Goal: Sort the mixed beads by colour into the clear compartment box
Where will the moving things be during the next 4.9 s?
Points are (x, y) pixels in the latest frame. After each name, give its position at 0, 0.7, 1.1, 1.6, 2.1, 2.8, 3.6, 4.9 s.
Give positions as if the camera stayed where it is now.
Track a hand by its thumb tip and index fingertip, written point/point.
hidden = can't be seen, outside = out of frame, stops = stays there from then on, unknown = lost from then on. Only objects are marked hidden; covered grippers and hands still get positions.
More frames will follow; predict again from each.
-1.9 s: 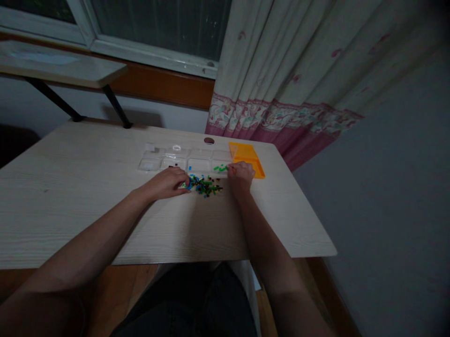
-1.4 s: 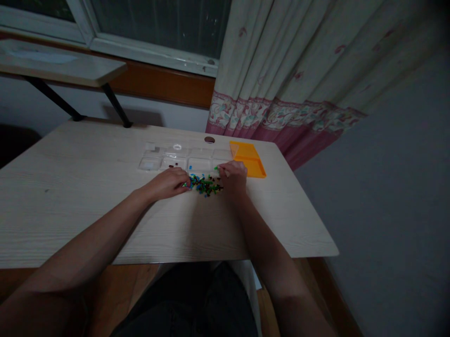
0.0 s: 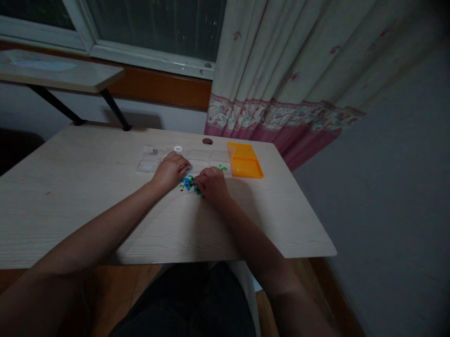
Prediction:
small blue bead: hidden hidden hidden hidden hidden hidden (190, 175) (201, 170)
left hand: (189, 167)/(190, 168) (185, 180)/(189, 177) (188, 182)/(189, 179) (188, 181)/(187, 182) (189, 184)/(189, 182) (188, 179)/(186, 178) (188, 177)/(187, 176) (185, 175)/(189, 171)
right hand: (195, 182)/(195, 180) (197, 180)/(196, 179) (199, 180)/(197, 180) (200, 182)/(197, 179) (198, 182)/(198, 182) (205, 169)/(204, 170) (193, 180)/(190, 176) (202, 171)/(201, 171)

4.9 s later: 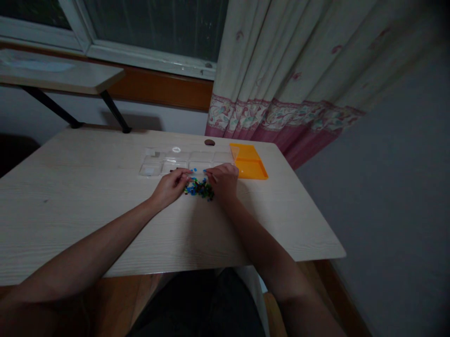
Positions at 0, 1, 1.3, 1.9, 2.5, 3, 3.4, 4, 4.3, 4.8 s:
small blue bead: hidden hidden hidden hidden hidden (192, 180) (192, 181) (209, 168) (203, 170) (203, 170)
left hand: (189, 178)/(192, 173) (191, 195)/(192, 186) (195, 196)/(193, 188) (194, 195)/(193, 191) (194, 190)/(191, 188) (190, 181)/(187, 186) (190, 180)/(184, 189) (186, 174)/(189, 180) (186, 176)/(189, 181) (186, 186)/(191, 183)
right hand: (206, 173)/(205, 173) (215, 171)/(213, 172) (213, 171)/(212, 173) (212, 172)/(211, 173) (206, 178)/(204, 178) (193, 187)/(192, 183) (192, 187)/(192, 184) (210, 169)/(211, 169) (210, 169)/(210, 171) (214, 171)/(213, 172)

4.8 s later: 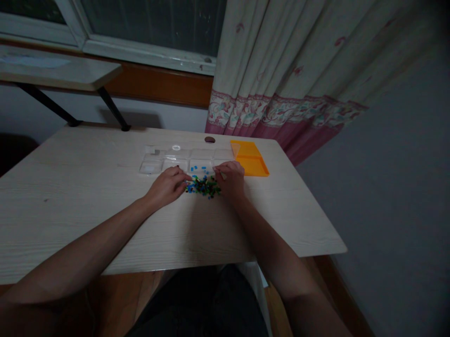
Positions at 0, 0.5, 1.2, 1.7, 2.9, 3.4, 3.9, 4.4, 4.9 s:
small blue bead: hidden hidden hidden hidden hidden hidden hidden (194, 184) (208, 166)
left hand: (187, 184)/(192, 180) (185, 184)/(187, 184) (188, 184)/(189, 183) (189, 185)/(189, 185) (187, 189)/(190, 187) (190, 190)/(189, 187) (191, 183)/(189, 186) (193, 183)/(191, 187) (185, 174)/(187, 177)
right hand: (215, 168)/(213, 170) (214, 169)/(213, 171) (213, 169)/(212, 172) (212, 170)/(211, 172) (212, 170)/(211, 172) (212, 170)/(211, 173) (196, 187)/(193, 182) (194, 186)/(194, 185) (211, 167)/(212, 168)

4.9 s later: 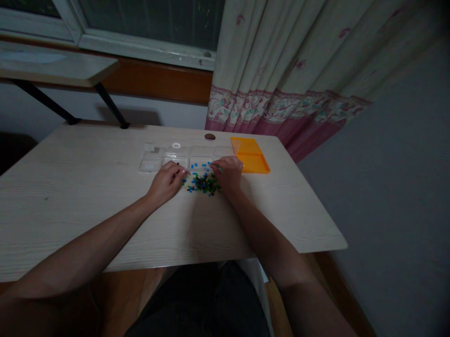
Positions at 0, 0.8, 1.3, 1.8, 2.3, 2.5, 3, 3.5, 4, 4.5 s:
small blue bead: hidden hidden hidden (192, 175) (190, 176) (191, 177) (206, 168) (206, 167) hidden hidden
left hand: (185, 171)/(187, 174) (185, 181)/(185, 179) (186, 179)/(185, 180) (190, 177)/(189, 177) (190, 177)/(191, 174) (190, 177)/(191, 175) (185, 173)/(189, 173) (186, 174)/(189, 172) (194, 194)/(192, 186) (192, 188)/(191, 186)
right hand: (212, 164)/(212, 165) (212, 164)/(212, 165) (211, 164)/(211, 165) (196, 181)/(194, 176) (194, 182)/(192, 179) (193, 184)/(191, 181) (207, 168)/(206, 169) (214, 165)/(213, 166) stops

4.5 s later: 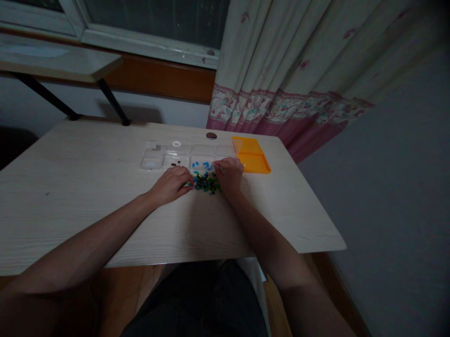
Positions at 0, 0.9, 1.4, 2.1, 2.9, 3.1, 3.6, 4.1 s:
left hand: (193, 187)/(192, 185) (193, 181)/(191, 181) (190, 173)/(188, 174) (192, 176)/(193, 179) (181, 170)/(179, 173) (181, 172)/(178, 174) (183, 177)/(179, 177) (190, 177)/(188, 177)
right hand: (215, 163)/(214, 164) (211, 165)/(210, 166) (197, 179)/(194, 174) (194, 179)/(194, 177) (214, 163)/(213, 163) (214, 163)/(213, 163) (214, 163)/(213, 163) (208, 167)/(207, 165)

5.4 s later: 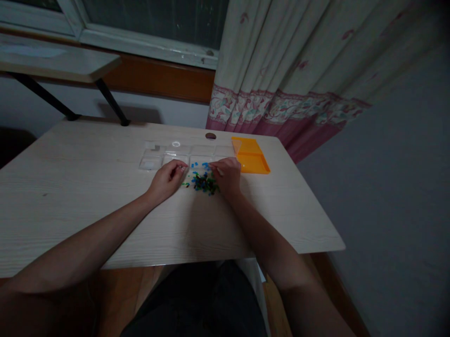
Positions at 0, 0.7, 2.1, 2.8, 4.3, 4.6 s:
small blue bead: hidden hidden hidden (191, 176) (209, 168) (209, 168)
left hand: (184, 169)/(186, 168) (188, 176)/(190, 174) (191, 179)/(190, 179) (190, 176)/(190, 178) (192, 181)/(194, 179) (193, 185)/(195, 180)
right hand: (209, 166)/(208, 166) (213, 165)/(212, 165) (207, 167)/(206, 166) (193, 180)/(192, 176) (213, 163)/(212, 164) (213, 163)/(212, 165)

